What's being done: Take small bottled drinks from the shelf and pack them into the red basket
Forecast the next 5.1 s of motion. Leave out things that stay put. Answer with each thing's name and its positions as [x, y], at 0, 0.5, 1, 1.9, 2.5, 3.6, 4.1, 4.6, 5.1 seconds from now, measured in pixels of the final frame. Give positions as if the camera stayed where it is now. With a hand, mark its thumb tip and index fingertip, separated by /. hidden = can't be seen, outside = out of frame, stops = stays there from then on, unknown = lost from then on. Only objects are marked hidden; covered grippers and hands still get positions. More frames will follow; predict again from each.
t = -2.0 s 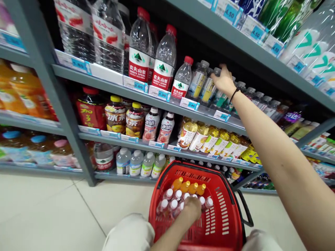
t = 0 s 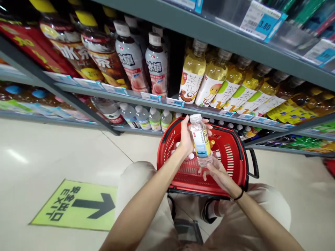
left hand: [188, 114]/[208, 122] [190, 116]/[210, 126] [194, 117]/[208, 123] [185, 113]/[201, 119] [176, 118]/[193, 120] [180, 119]/[196, 122] [181, 119]/[199, 120] [179, 119]/[193, 121] [181, 116]/[194, 121]
right hand: [206, 164]/[201, 158] [204, 166]/[201, 160] [208, 163]/[199, 166] [219, 156]/[214, 155] [215, 163]/[223, 154] [208, 164]/[210, 151] [219, 153]/[207, 166] [208, 162]/[213, 149] [216, 155]/[209, 160]

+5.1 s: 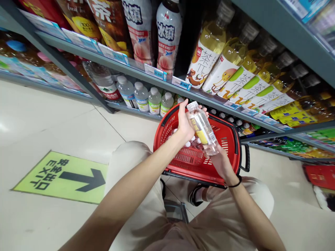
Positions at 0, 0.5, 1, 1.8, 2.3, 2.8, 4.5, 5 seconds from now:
clear soda water bottle with yellow label: [203, 129] [205, 131] [207, 132] [202, 133] [200, 148] [197, 154] hidden hidden
left hand: [187, 99]/[199, 106] [206, 106]/[205, 110] [206, 105]/[205, 109] [213, 119]/[209, 122] [223, 145]/[217, 134] [216, 163]/[213, 153] [195, 141]/[191, 137] [195, 141]/[192, 136]
right hand: [216, 145]/[208, 148] [221, 142]/[210, 148] [215, 149]/[210, 147] [205, 147]/[206, 141] [216, 149]/[217, 137] [208, 158]/[207, 149] [235, 100]/[225, 96] outside

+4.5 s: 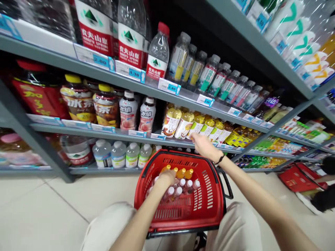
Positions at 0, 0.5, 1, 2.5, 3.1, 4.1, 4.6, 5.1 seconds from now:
clear soda water bottle with yellow label: [178, 58] [178, 58] [188, 58] [189, 167] [188, 170] [186, 171] [185, 172] [184, 170]
left hand: [178, 182]/[174, 180] [178, 183]/[174, 179] [180, 183]/[176, 179] [195, 164]/[189, 155] [195, 166]/[188, 158] [191, 165]/[185, 159] [191, 165]/[186, 160] [188, 160]/[183, 157]
right hand: [196, 141]/[190, 140] [179, 71]/[185, 71] [178, 75]/[187, 69] [184, 190]/[184, 189] [182, 195]/[182, 194] [180, 196]/[181, 200] [180, 195]/[181, 201] [185, 189]/[181, 189]

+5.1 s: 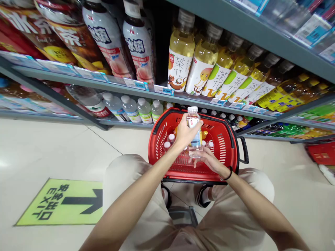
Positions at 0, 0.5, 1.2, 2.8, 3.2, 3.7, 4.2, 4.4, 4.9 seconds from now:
left hand: [201, 122]/[195, 118] [186, 104]/[192, 110] [186, 107]/[189, 111] [188, 108]/[189, 114] [186, 109]/[184, 113] [182, 107]/[183, 113] stops
right hand: [195, 152]/[191, 151] [199, 149]/[207, 135] [202, 146]/[199, 143] [203, 144]/[199, 144] [199, 148]/[205, 136] [204, 148]/[199, 146] [199, 151]/[206, 137] [202, 146]/[200, 140] [203, 151]/[210, 135]

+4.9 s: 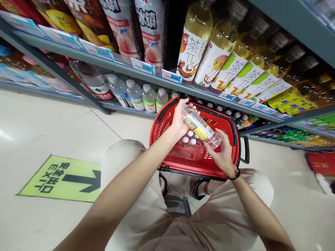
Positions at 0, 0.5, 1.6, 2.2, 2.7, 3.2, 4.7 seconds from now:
clear soda water bottle with yellow label: [201, 127] [201, 127] [196, 127] [207, 127] [207, 127] [210, 130] [205, 153]
left hand: [189, 98]/[189, 105] [191, 98]/[191, 104] [200, 106]/[197, 109] [203, 111]/[201, 112] [200, 109]/[198, 113] [198, 110]/[199, 114] [180, 152]/[177, 141]
right hand: [206, 145]/[215, 129] [206, 144]/[216, 133] [198, 146]/[202, 134] [217, 133]/[202, 142] [208, 143]/[213, 131] [208, 145]/[219, 131] [203, 154]/[206, 149]

